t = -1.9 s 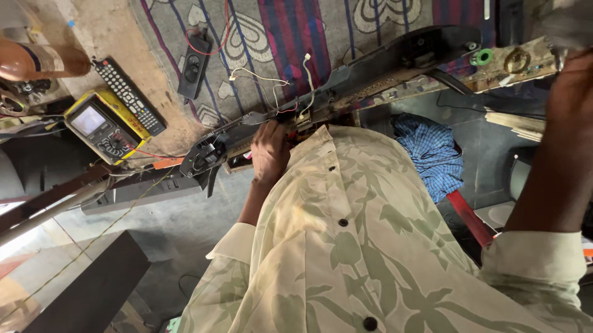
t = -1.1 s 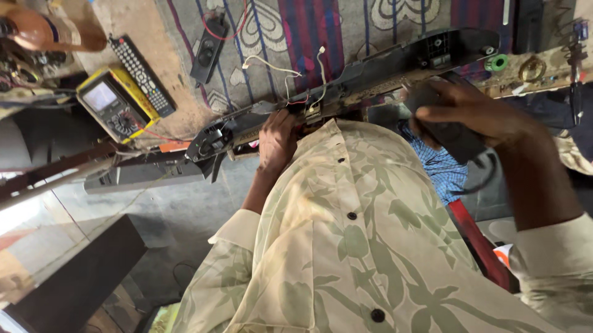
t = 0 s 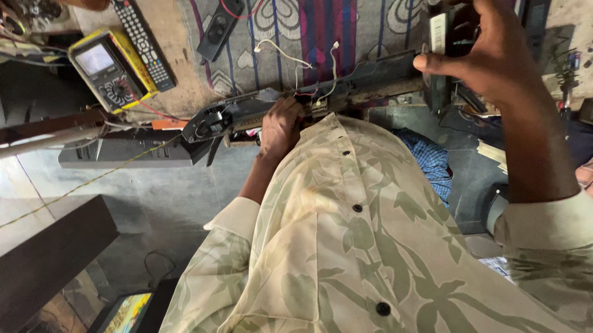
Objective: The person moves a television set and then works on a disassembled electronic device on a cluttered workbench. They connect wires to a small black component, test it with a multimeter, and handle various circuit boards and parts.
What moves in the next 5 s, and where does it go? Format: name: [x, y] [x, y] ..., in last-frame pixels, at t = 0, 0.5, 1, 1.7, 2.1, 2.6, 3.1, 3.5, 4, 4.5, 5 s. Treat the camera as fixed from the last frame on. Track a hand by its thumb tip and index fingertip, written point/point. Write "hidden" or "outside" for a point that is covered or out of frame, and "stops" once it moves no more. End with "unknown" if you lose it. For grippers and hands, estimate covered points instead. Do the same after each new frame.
long black plastic TV base panel: [345, 93] [331, 91] [323, 93] [316, 96] [312, 96] [321, 92] [327, 89] [340, 101] [343, 97] [356, 92] [352, 93]
black speaker box with white label: [437, 56] [409, 55] [254, 108] [242, 120] [242, 122] [248, 117] [248, 115] [250, 130] [252, 124] [254, 123] [259, 121]
left hand: [299, 119]/[299, 116] [295, 121]/[297, 114] [232, 133]/[234, 138] [224, 133]/[236, 121] [228, 132]/[238, 123] [231, 122]/[243, 117] [233, 118]/[245, 115] [236, 127]/[245, 122] [232, 124]/[242, 120] stops
right hand: [421, 67]/[448, 2] [426, 30]/[408, 29] [256, 120]/[247, 100] [235, 128]/[229, 115] [236, 124]/[229, 114] [251, 120]/[239, 108] [253, 121]/[242, 107] [242, 127]/[230, 110] [288, 132]/[289, 120] [288, 117]/[284, 99] [291, 114]/[294, 96]

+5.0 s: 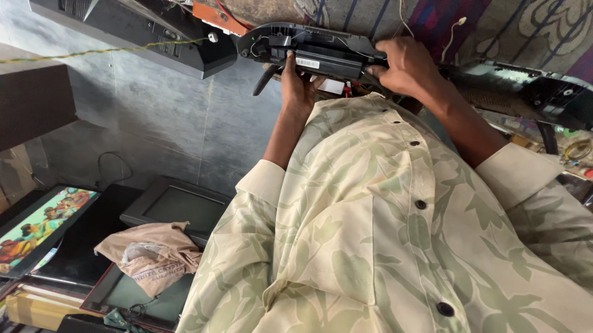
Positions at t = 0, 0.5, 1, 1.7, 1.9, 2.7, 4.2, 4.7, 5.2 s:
long black plastic TV base panel: [443, 79] [435, 80] [433, 71] [444, 71] [440, 69] [459, 48] [465, 10] outside outside
black speaker box with white label: [326, 63] [327, 66] [332, 58] [341, 60] [342, 54] [356, 31] [355, 29] [355, 11] [354, 15]
left hand: [290, 51]/[305, 50] [306, 53]/[308, 60] [309, 48]/[312, 50] [336, 81]/[349, 21] [336, 83]/[352, 26] [349, 64]/[353, 15] [371, 47]/[369, 1] [356, 46]/outside [358, 42]/[350, 4]
right hand: [369, 72]/[381, 52] [371, 71]/[375, 50] [385, 70]/[388, 34] [368, 66]/[377, 47] [370, 71]/[378, 56] [388, 60]/[388, 42] [398, 32]/[394, 19] [398, 24]/[405, 5] outside

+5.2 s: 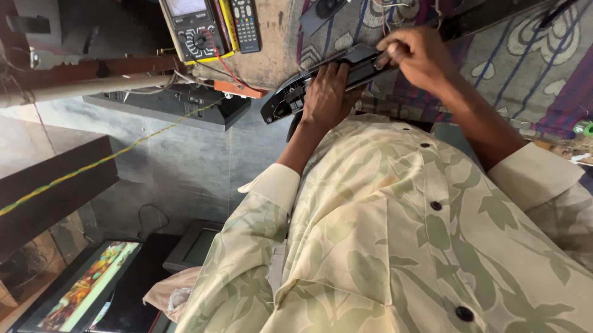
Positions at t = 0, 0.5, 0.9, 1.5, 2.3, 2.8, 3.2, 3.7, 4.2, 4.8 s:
long black plastic TV base panel: [440, 32] [443, 46] [439, 45] [443, 38] [443, 31] [448, 31] [445, 36] [445, 32] [444, 38] [445, 40]
black speaker box with white label: [350, 74] [349, 87] [348, 86] [357, 74] [349, 75] [353, 79] [349, 72] [346, 77] stops
left hand: [358, 94]/[346, 66] [362, 104]/[350, 78] [370, 102]/[346, 77] [371, 79]/[346, 78] [366, 83]/[354, 60] [367, 86]/[356, 70] [361, 71]/[351, 61] [359, 82]/[347, 60] [362, 83]/[347, 61] [364, 81]/[347, 67]
right hand: [389, 52]/[381, 51] [385, 74]/[378, 66] [395, 81]/[380, 69] [389, 61]/[386, 56] [396, 60]/[397, 49] [400, 67]/[396, 54] [406, 48]/[394, 39] [395, 62]/[384, 53] [392, 67]/[380, 57] [384, 69]/[383, 61]

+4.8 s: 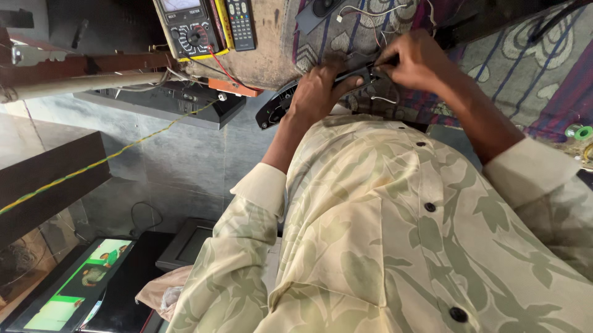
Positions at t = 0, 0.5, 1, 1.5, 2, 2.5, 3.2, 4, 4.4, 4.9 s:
long black plastic TV base panel: [440, 42] [438, 48] [436, 55] [434, 51] [434, 56] stops
black speaker box with white label: [343, 80] [344, 88] [343, 92] [342, 93] [350, 98] [349, 101] stops
left hand: [359, 81]/[342, 67] [358, 88]/[346, 82] [355, 97]/[342, 84] [369, 80]/[347, 51] [373, 86]/[363, 62] [374, 87]/[361, 65] [375, 90]/[369, 58] [374, 83]/[368, 64] [373, 80]/[371, 66] [376, 82]/[373, 59]
right hand: [379, 70]/[378, 62] [386, 74]/[379, 68] [378, 80]/[373, 76] [375, 82]/[382, 77] [373, 86]/[382, 80] [376, 84]/[384, 78] [381, 87]/[383, 81] [383, 85]/[382, 81] [383, 82]/[387, 74] [380, 85]/[386, 77]

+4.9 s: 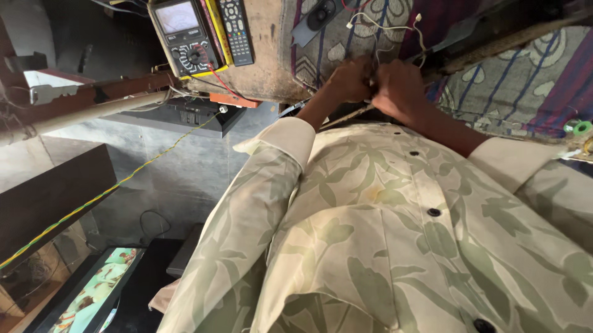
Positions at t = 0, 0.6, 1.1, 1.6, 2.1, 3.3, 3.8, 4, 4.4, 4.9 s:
long black plastic TV base panel: [428, 63] [424, 61] [380, 91] [388, 93] [393, 92] [388, 92] [394, 95] stops
black speaker box with white label: [343, 107] [330, 111] [314, 121] [322, 117] [327, 118] [321, 118] hidden hidden hidden hidden
left hand: [373, 86]/[369, 64] [263, 120]/[254, 107] [284, 132]/[266, 125] [298, 128]/[277, 111] [300, 129]/[282, 114] [299, 129]/[279, 114] [303, 128]/[283, 113] [302, 130]/[282, 114] [301, 131]/[280, 104] [302, 132]/[279, 104]
right hand: [376, 91]/[383, 83] [377, 87]/[377, 80] [300, 128]/[296, 115] [305, 119]/[294, 96] [312, 120]/[308, 98] [309, 121]/[301, 101] [310, 122]/[302, 101] [310, 125]/[301, 104] [309, 117]/[307, 101] [315, 121]/[305, 99]

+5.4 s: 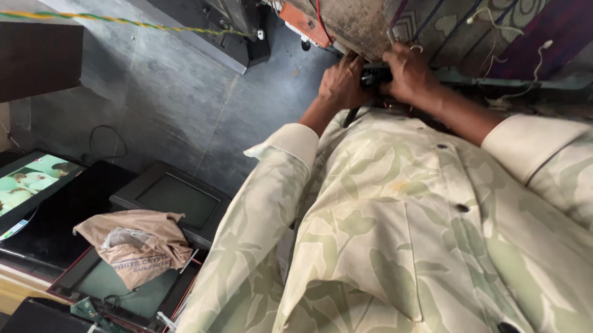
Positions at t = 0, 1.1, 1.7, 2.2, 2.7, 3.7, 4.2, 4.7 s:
long black plastic TV base panel: [496, 91] [523, 81] [514, 75] [518, 73] [500, 86] [506, 94] stops
black speaker box with white label: hidden [432, 78] [438, 76] [445, 76] [442, 86] [431, 92] stops
small black speaker with red wires: hidden hidden hidden outside outside outside outside [440, 27]
left hand: [373, 92]/[364, 52] [382, 65]/[372, 42] [404, 87]/[422, 60] [398, 91]/[423, 59] [408, 96]/[434, 76] [450, 5]/outside [510, 32]/outside [452, 64]/[446, 42]
right hand: [382, 89]/[385, 63] [468, 106]/[475, 72] [484, 92]/[480, 82] [481, 100]/[477, 81] [476, 121]/[470, 99] [564, 148]/[553, 143] outside/[590, 159] [430, 145]/[447, 123]

